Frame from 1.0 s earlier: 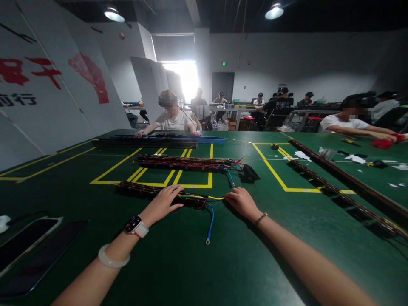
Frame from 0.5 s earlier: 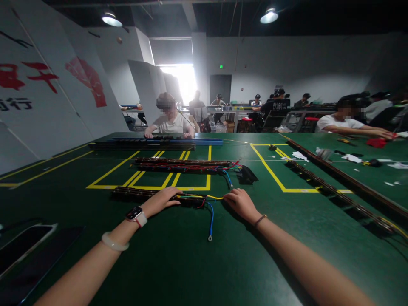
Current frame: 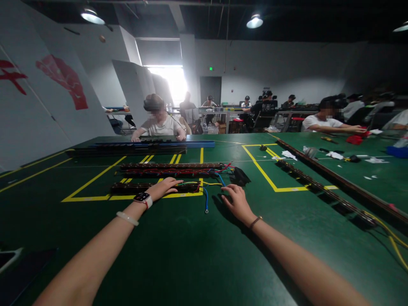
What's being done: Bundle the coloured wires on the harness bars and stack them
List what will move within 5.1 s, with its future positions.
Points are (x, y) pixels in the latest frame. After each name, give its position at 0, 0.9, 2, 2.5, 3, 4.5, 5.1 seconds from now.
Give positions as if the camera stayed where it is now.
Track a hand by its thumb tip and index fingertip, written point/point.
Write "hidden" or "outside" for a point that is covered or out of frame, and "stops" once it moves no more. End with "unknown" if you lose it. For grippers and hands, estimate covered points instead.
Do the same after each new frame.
harness bar with blue and yellow wires: (156, 188) (160, 180) stops
harness bar with long yellow wires: (316, 189) (307, 181) (280, 169) (161, 212) (154, 217) (151, 213) (151, 214)
left hand: (178, 189)/(183, 181) (181, 188)/(185, 177) (160, 271)/(170, 253) (193, 288)/(204, 284) (257, 297)/(247, 303) (214, 220)/(225, 223) (216, 220)/(224, 222)
right hand: (224, 197)/(222, 190) (321, 195)/(336, 201) (314, 195)/(319, 188) (183, 216)/(193, 206) (191, 216)/(193, 199) (214, 221)/(208, 220) (216, 223)/(214, 224)

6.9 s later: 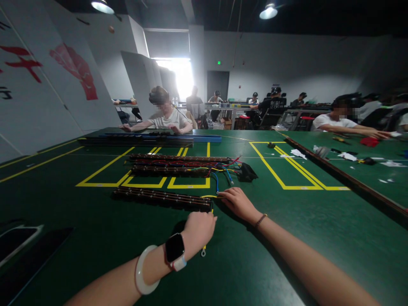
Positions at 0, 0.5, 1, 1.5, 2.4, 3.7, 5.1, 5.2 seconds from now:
left hand: (217, 218)/(209, 223) (226, 229)/(219, 228) (226, 214)/(226, 225) (216, 204)/(230, 216) (218, 207)/(229, 218) (220, 207)/(224, 217) (223, 212)/(222, 226) (222, 210)/(224, 223)
right hand: (223, 201)/(218, 195) (210, 214)/(213, 196) (223, 210)/(220, 209) (222, 214)/(221, 213) (228, 216)/(226, 215) (223, 200)/(222, 199) (220, 208)/(220, 204) (221, 207)/(220, 205)

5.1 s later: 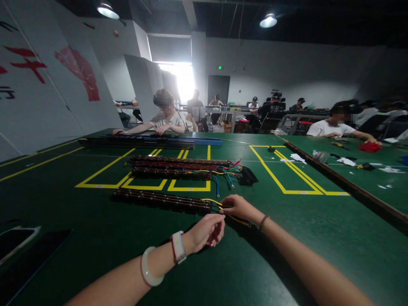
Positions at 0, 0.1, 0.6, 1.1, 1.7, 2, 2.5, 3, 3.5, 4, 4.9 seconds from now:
left hand: (224, 216)/(222, 230) (223, 214)/(224, 227) (217, 206)/(223, 214) unknown
right hand: (220, 211)/(220, 207) (222, 211)/(220, 208) (220, 216)/(220, 214) (219, 221)/(219, 218) (225, 217)/(223, 216) (227, 205)/(226, 205) (224, 204)/(221, 203) (222, 205)/(220, 202) (222, 206)/(219, 202) (215, 223)/(213, 201) (220, 215)/(221, 213)

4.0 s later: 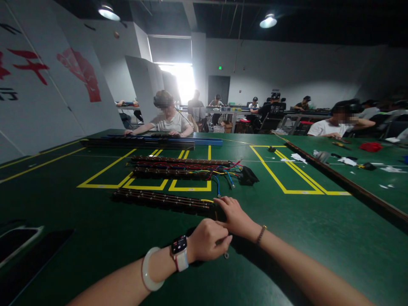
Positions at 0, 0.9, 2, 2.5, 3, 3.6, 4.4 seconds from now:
left hand: (230, 238)/(221, 247) (221, 209)/(227, 216) (218, 208)/(224, 216) (224, 215)/(228, 219) (220, 213)/(220, 225) (214, 219)/(211, 223) (227, 229)/(220, 236)
right hand: (216, 223)/(214, 200) (220, 215)/(222, 213) (227, 218)/(222, 216) (226, 203)/(222, 203) (224, 204)/(221, 202) (224, 204)/(221, 203) (223, 204)/(220, 199)

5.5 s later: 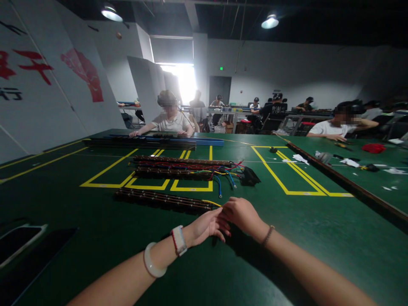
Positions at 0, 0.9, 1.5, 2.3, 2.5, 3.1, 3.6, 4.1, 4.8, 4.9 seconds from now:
harness bar with long yellow wires: (164, 202) (164, 202) (164, 202) (163, 200) (163, 200) (164, 201) (164, 199) (167, 181) stops
left hand: (222, 208)/(229, 221) (221, 207)/(222, 216) (226, 211)/(227, 219) (217, 211)/(215, 224) (217, 214)/(212, 219) (233, 243)/(226, 244) (235, 257)/(227, 259) (225, 225)/(220, 227) (191, 185)/(189, 172) (191, 186)/(190, 171)
right hand: (226, 209)/(226, 214) (228, 219)/(222, 216) (229, 202)/(223, 202) (225, 204)/(221, 203) (225, 204)/(221, 203) (219, 206)/(216, 199) (203, 207)/(208, 199) (199, 185)/(205, 178) (199, 165)/(203, 160) (197, 166)/(202, 160)

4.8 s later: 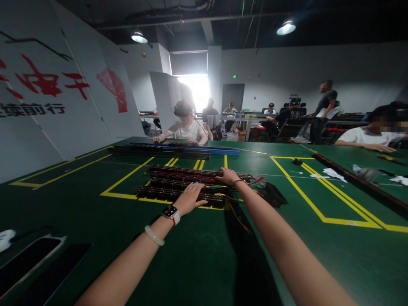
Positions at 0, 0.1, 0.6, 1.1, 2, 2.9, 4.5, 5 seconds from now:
harness bar with blue and yellow wires: (185, 185) (185, 185) (188, 189) (204, 204) (337, 243) (361, 258) (379, 242) (379, 242)
harness bar with long yellow wires: (182, 196) (181, 196) (184, 199) (201, 215) (329, 252) (352, 260) (369, 247) (369, 247)
bunch of harness bars with red wires: (196, 175) (195, 175) (200, 178) (218, 190) hidden (389, 252) outside outside
left hand: (207, 201)/(204, 186) (207, 202)/(205, 185) (209, 209)/(207, 187) (231, 236)/(228, 204) (369, 297)/(382, 263) (228, 243)/(233, 241) (210, 236)/(217, 231) (210, 239)/(216, 234)
right hand: (215, 178)/(218, 171) (213, 178)/(217, 171) (214, 186)/(218, 177) (237, 203)/(241, 191) unknown

